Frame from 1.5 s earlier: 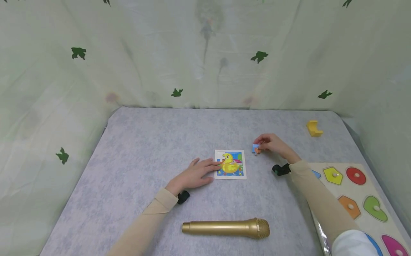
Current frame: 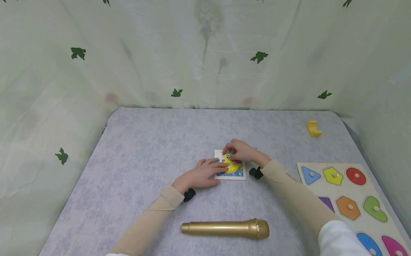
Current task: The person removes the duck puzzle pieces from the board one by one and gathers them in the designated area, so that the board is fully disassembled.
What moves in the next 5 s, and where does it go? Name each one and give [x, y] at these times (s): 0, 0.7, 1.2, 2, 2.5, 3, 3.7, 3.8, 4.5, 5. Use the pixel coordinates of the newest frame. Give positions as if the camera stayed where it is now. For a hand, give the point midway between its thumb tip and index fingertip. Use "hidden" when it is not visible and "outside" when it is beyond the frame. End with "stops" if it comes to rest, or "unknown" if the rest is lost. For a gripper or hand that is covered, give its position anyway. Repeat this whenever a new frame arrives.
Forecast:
duck head puzzle piece: [228, 156] [228, 157] [227, 156] [252, 147] [263, 152] stops
blue and green corner puzzle piece: [238, 156] [238, 156] [238, 156] [238, 156] [238, 156] [238, 156] [238, 156] [238, 156] [237, 156] [254, 149]
right hand: [220, 156] [220, 157] [220, 156] [245, 144] [257, 148] [255, 149] [231, 158] [231, 159] [230, 158] [248, 146]

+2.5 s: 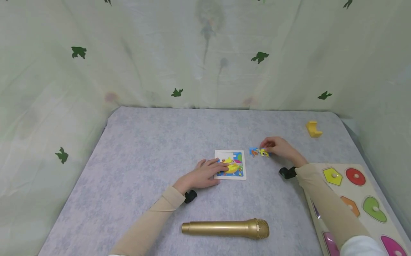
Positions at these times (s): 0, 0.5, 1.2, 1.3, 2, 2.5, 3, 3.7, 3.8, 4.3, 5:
blue and green corner puzzle piece: [238, 156] [238, 156] [238, 156] [238, 156] [237, 156] [254, 149] [280, 153] [275, 154] stops
left hand: [218, 175] [220, 174] [227, 175] [227, 175] [226, 174] [226, 174] [226, 174] [226, 175] stops
right hand: [257, 149] [256, 149] [232, 158] [231, 159] [230, 158] [248, 146] [274, 150] [272, 152] [271, 152] [242, 157] [232, 163]

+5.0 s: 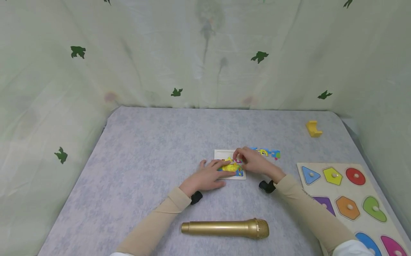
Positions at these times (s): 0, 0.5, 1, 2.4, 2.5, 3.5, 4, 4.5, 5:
pink and yellow duck tail puzzle piece: [238, 163] [243, 160] [274, 156] [277, 164] stops
yellow duck body puzzle piece: [230, 164] [230, 164] [230, 164] [230, 164] [230, 164] [229, 163] [239, 160] [265, 163] [264, 163]
left hand: [224, 177] [224, 178] [224, 178] [215, 177] [215, 177] unknown
right hand: [232, 163] [238, 155] [267, 153] [238, 164] [235, 164] [222, 162] [233, 155] [259, 158] [257, 160]

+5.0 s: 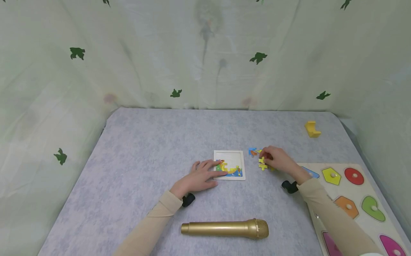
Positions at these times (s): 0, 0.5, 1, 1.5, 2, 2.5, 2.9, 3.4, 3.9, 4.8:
blue and yellow duck chest puzzle piece: [221, 165] [221, 165] [220, 164] [220, 164] [229, 156] [252, 162] [252, 163] hidden hidden hidden
right hand: [256, 160] [241, 159] [218, 163] [216, 163] [226, 155] [247, 159] [247, 160] [238, 165] [232, 171] [237, 165]

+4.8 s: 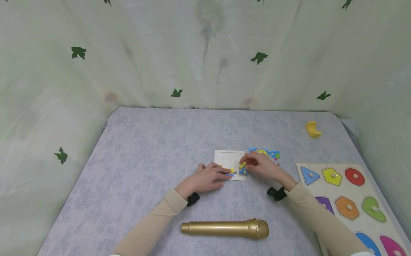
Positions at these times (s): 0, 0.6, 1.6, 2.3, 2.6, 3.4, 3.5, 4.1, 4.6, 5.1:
blue water puzzle piece with yellow corner: [243, 169] [278, 172] [277, 177] stops
duck belly and water puzzle piece: [232, 173] [232, 173] [232, 173] [232, 173] [230, 172] [244, 169] [250, 169] [264, 177] stops
left hand: [221, 180] [221, 180] [217, 181] [213, 181] stops
right hand: [237, 165] [272, 169] [268, 175] [228, 171] [226, 170] [237, 167] [243, 167] [258, 175] [257, 176] [232, 168]

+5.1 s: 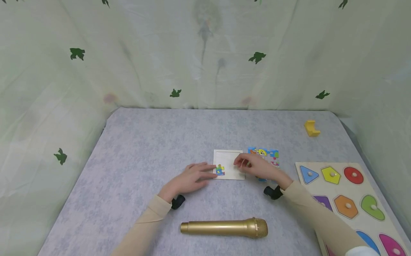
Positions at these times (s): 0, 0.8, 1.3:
blue water puzzle piece with green plant: [220, 171] [221, 170] [238, 167]
right hand: [231, 167] [216, 166] [233, 162]

